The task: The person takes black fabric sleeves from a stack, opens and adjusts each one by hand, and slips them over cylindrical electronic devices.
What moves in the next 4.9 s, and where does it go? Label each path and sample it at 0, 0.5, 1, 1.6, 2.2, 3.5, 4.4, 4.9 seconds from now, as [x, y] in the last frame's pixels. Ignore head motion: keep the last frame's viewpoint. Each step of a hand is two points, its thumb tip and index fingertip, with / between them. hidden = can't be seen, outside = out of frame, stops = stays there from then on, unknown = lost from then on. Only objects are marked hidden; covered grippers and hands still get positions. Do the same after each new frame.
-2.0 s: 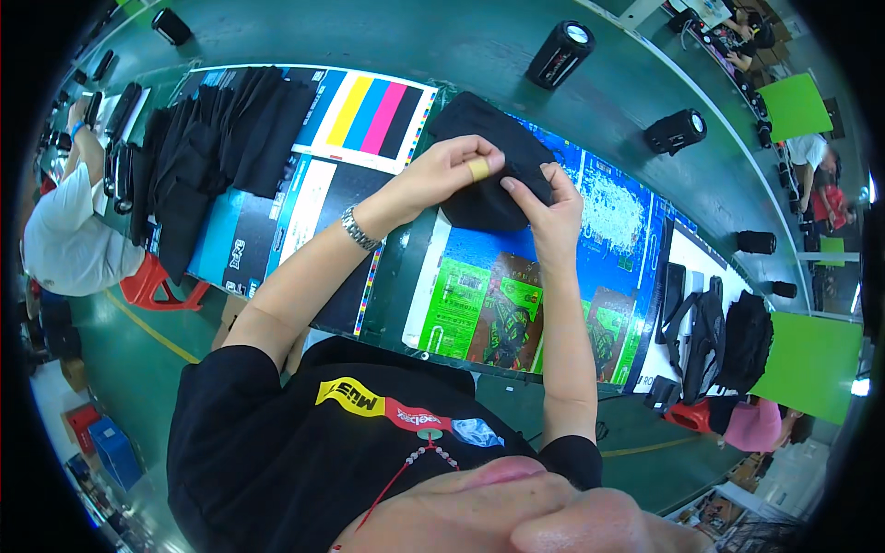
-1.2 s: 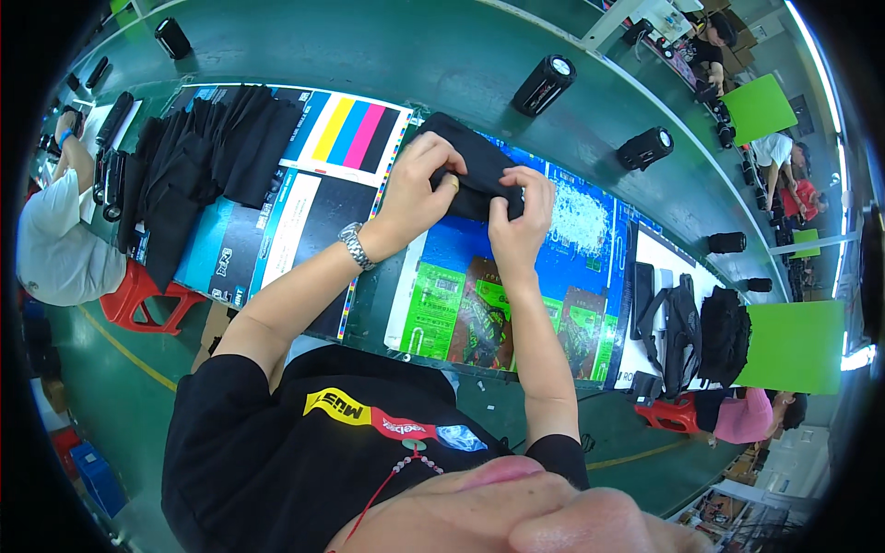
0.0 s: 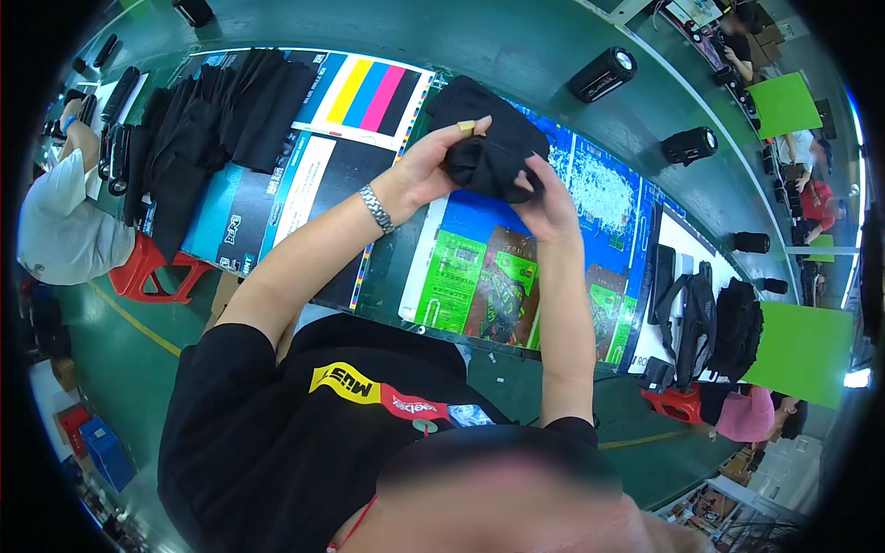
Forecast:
black fabric sleeve: [492, 163] [585, 163] [642, 98] [620, 55] [587, 65] [585, 66] [583, 54] [614, 65]
black cylindrical speaker: [602, 75] [602, 75] [602, 75] [602, 75] [602, 75] [577, 65] [585, 58] [602, 68]
left hand: [459, 113]/[477, 127] [563, 150]/[551, 154] [625, 92]/[621, 91] [594, 37]/[593, 41] [553, 45]/[532, 56] [536, 19]/[570, 36] [583, 45]/[573, 50] [604, 46]/[598, 46]
right hand: [525, 146]/[507, 140] [585, 141]/[563, 154] [653, 102]/[647, 93] [628, 61]/[619, 57] [572, 66]/[574, 73] [591, 72]/[566, 77] [576, 67]/[596, 60] [570, 61]/[577, 60]

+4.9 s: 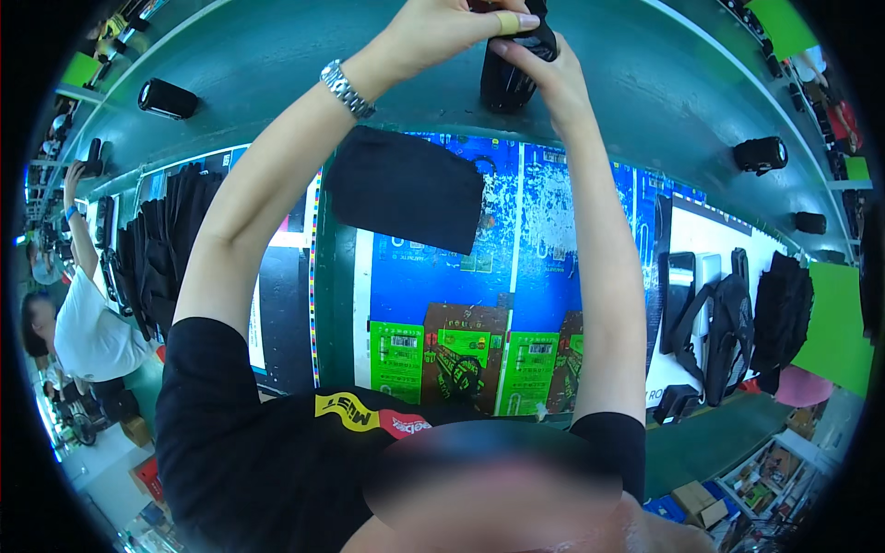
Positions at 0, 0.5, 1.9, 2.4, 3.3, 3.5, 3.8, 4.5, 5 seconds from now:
black fabric sleeve: [514, 62] [554, 58] [427, 340] stops
black fabric sleeve: [404, 189] [404, 189] [407, 193] [430, 207] [419, 187] [442, 185] [468, 191] [454, 179] [428, 216]
black cylindrical speaker: [514, 65] [549, 69] [427, 340] stops
left hand: [527, 16]/[519, 18] outside/[534, 3] [382, 207]/[380, 195] [386, 211]/[386, 179] [361, 189]/[364, 170] [361, 197]/[379, 175] [400, 208]/[416, 193] [384, 186]/[395, 186] [379, 194]/[404, 194]
right hand: [496, 51]/[519, 38] [616, 19]/[556, 16] [424, 203]/[436, 175] [428, 232]/[454, 234] [437, 231]/[452, 231] [471, 210]/[486, 201] [494, 194]/[503, 177] [489, 191]/[477, 166] [447, 215]/[431, 207]

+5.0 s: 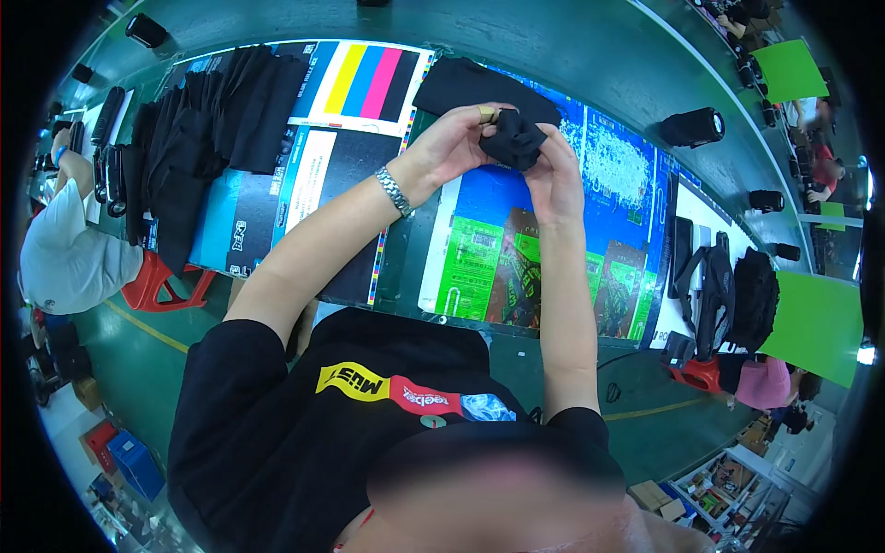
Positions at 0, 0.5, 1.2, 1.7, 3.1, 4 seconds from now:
black fabric sleeve: [513, 140] [535, 154] [518, 174] [465, 27] outside [501, 14]
black cylindrical speaker: outside outside outside outside [475, 1] [499, 6]
left hand: [488, 106]/[509, 111] [484, 103]/[515, 121] [528, 124]/[530, 130] outside outside outside
right hand: [542, 135]/[529, 127] [594, 144]/[575, 133] [551, 144]/[534, 142] outside/[477, 1] outside [517, 19]/[520, 23]

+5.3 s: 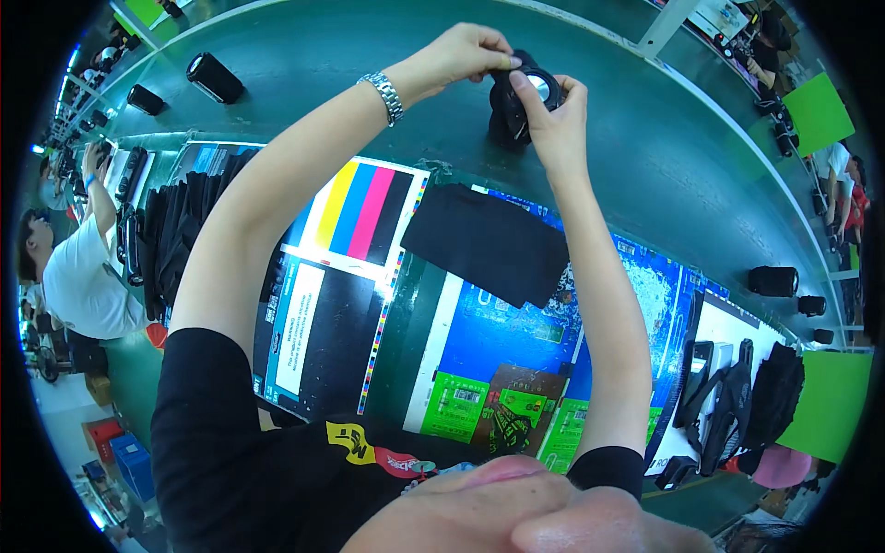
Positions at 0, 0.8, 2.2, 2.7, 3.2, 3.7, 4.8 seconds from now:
black fabric sleeve: [520, 100] [628, 319] stops
black fabric sleeve: [485, 245] [485, 245] [499, 248] [479, 299] [470, 318] [487, 319] [499, 293]
black cylindrical speaker: [523, 105] [630, 322] stops
left hand: [521, 59]/[516, 61] outside/[537, 20] [470, 251]/[465, 235] [461, 283]/[473, 266] [474, 296]/[470, 297] [471, 311]/[474, 295] [455, 267]/[444, 252]
right hand: [505, 81]/[554, 81] [638, 69]/[583, 68] [555, 268]/[565, 258] [492, 319]/[508, 302] [498, 311]/[518, 309] [489, 317]/[525, 325] [540, 304]/[560, 299]

